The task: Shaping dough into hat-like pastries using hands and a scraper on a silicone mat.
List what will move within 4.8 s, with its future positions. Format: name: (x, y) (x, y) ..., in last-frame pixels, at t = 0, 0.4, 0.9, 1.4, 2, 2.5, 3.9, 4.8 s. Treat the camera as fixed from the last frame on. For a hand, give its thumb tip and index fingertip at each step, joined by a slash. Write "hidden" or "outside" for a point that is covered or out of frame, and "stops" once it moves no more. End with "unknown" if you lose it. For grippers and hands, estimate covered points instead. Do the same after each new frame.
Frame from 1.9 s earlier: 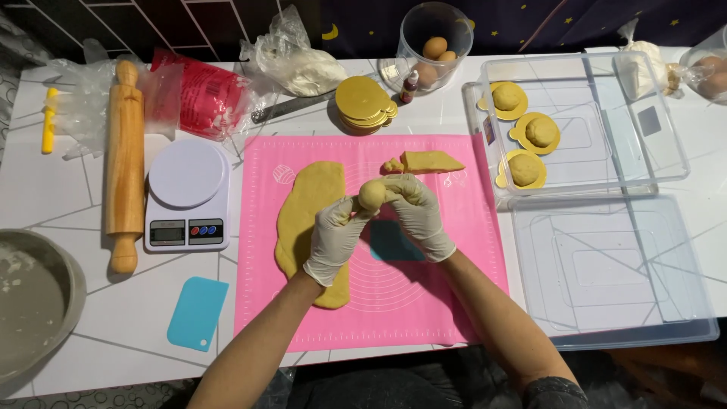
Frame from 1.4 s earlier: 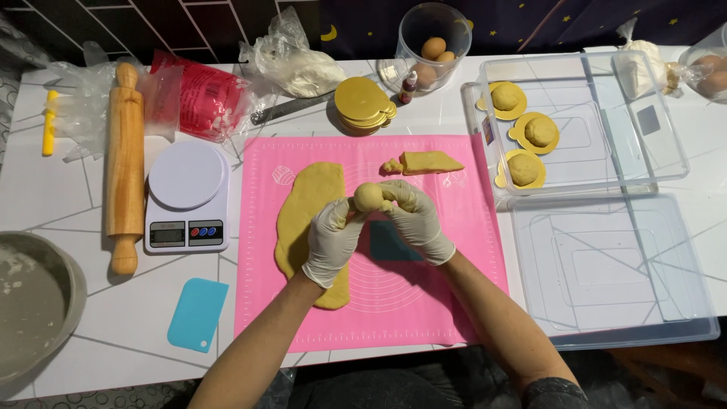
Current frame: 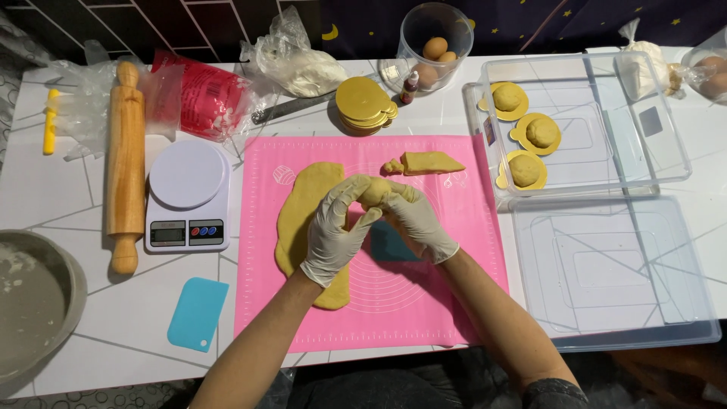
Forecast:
left hand: (378, 209)/(366, 185) (371, 201)/(360, 181) (362, 195)/(356, 179) (367, 196)/(362, 179) (364, 195)/(370, 196) (385, 209)/(383, 203) (382, 208)/(372, 189) (381, 212)/(361, 184)
right hand: (370, 196)/(363, 180) (377, 192)/(381, 169) (367, 202)/(371, 179) (356, 212)/(368, 183) (362, 222)/(369, 177) (363, 220)/(367, 185) (373, 201)/(375, 191) (372, 203)/(375, 195)

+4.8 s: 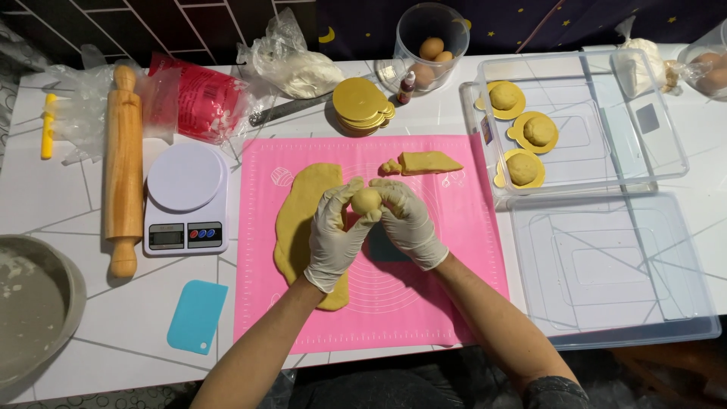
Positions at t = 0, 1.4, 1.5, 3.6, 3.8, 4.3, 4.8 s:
small yellow dough ball: (366, 202) (363, 205) (362, 205) (404, 201) (352, 188) (360, 172) (395, 180)
left hand: (379, 213)/(359, 185) (385, 213)/(367, 181) (381, 213)/(361, 181) (374, 210)/(373, 138) (309, 154)/(317, 73) (330, 123)/(330, 63) (364, 182)/(362, 81)
right hand: (370, 204)/(373, 196) (368, 211)/(364, 204) (370, 209)/(364, 200) (434, 144)/(395, 85) (383, 151)/(357, 108) (414, 144)/(374, 79) (430, 114)/(402, 59)

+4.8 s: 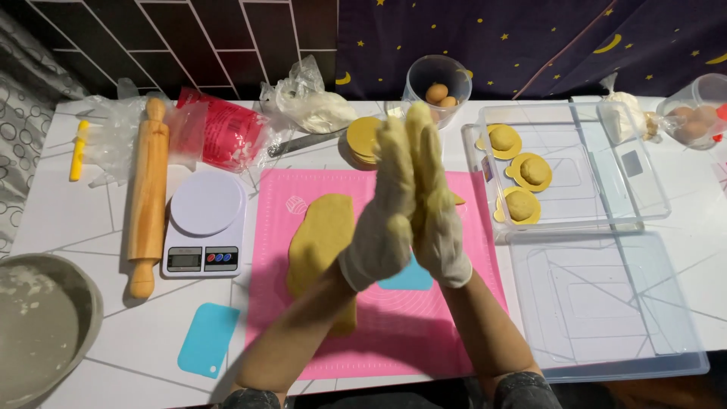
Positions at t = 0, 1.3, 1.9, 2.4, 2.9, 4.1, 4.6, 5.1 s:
small yellow dough ball: (417, 216) (400, 255) (384, 286) (386, 267) (392, 251) (402, 243) (387, 245) (386, 244)
left hand: (394, 218)/(394, 134) (352, 230)/(353, 163) (320, 253)/(338, 182) (346, 236)/(357, 172) (359, 223)/(370, 157) (370, 263)/(384, 181) (356, 241)/(365, 160) (363, 219)/(366, 163)
right hand: (447, 161)/(424, 114) (421, 209)/(407, 161) (412, 235)/(389, 195) (410, 228)/(385, 202) (410, 230)/(401, 194) (415, 198)/(398, 164) (399, 220)/(393, 187) (434, 199)/(410, 163)

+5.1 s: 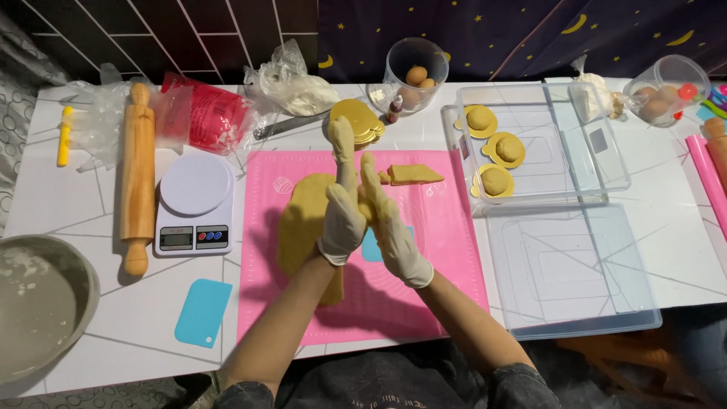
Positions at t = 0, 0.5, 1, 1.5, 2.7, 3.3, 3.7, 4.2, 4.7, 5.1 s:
small yellow dough ball: (365, 211) (357, 207) (372, 198) (376, 189) (366, 198) (367, 192) (376, 196) (375, 200) (375, 202) (361, 202)
left hand: (341, 188)/(344, 137) (318, 167)/(301, 132) (392, 208)/(375, 178) (381, 198)/(368, 172) (382, 203)/(365, 175) (372, 207)/(356, 171) (386, 209)/(369, 177) (390, 207)/(369, 185) (392, 210)/(380, 182) (381, 203)/(366, 181)
right hand: (407, 167)/(385, 136) (358, 203)/(347, 175) (364, 197)/(374, 181) (370, 201)/(384, 175) (363, 207)/(368, 188) (363, 199)/(371, 173) (374, 209)/(372, 191) (367, 200)/(372, 177) (362, 209)/(363, 191) (366, 200)/(368, 192)

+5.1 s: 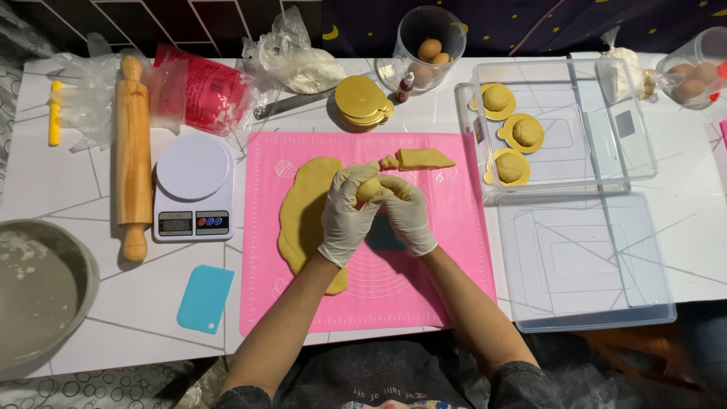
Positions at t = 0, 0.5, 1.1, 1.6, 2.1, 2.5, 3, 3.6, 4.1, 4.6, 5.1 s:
small yellow dough ball: (368, 190) (377, 188) (373, 186) (379, 206) (397, 210) (399, 216) (409, 207) (382, 209) (381, 209) (398, 216) (412, 220)
left hand: (390, 192)/(374, 168) (390, 193)/(381, 158) (392, 195)/(378, 156) (368, 173)/(364, 134) (385, 199)/(383, 157) (374, 209)/(383, 150) (375, 223)/(389, 156) (351, 201)/(364, 129) (346, 193)/(355, 127) (364, 226)/(372, 148) (394, 222)/(388, 164)
right hand: (373, 187)/(375, 178) (377, 185)/(367, 178) (415, 171)/(401, 145) (383, 193)/(381, 145) (425, 173)/(394, 131) (409, 176)/(394, 131) (400, 159)/(380, 136) (395, 168)/(376, 150) (398, 183)/(386, 144) (397, 188)/(384, 156) (437, 172)/(408, 125)

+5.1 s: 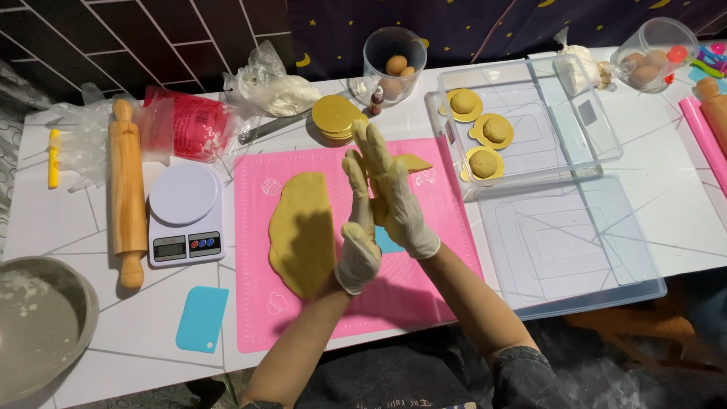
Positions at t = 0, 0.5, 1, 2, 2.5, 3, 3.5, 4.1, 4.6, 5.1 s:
small yellow dough ball: (379, 211) (375, 219) (366, 221) (348, 209) (355, 208) (368, 211) (379, 210) (364, 219) (357, 214) (358, 212)
left hand: (362, 214)/(351, 163) (334, 247)/(343, 161) (330, 233)/(341, 154) (312, 200)/(315, 135) (314, 202)/(319, 140) (331, 217)/(337, 154) (360, 207)/(348, 162) (344, 196)/(336, 135) (322, 199)/(326, 141) (320, 213)/(330, 145)
right hand: (394, 164)/(367, 127) (384, 173)/(362, 138) (376, 174)/(358, 147) (381, 176)/(354, 145) (357, 180)/(354, 143) (380, 167)/(363, 131) (398, 162)/(367, 129) (372, 178)/(356, 158) (366, 181)/(370, 162) (376, 182)/(351, 153)

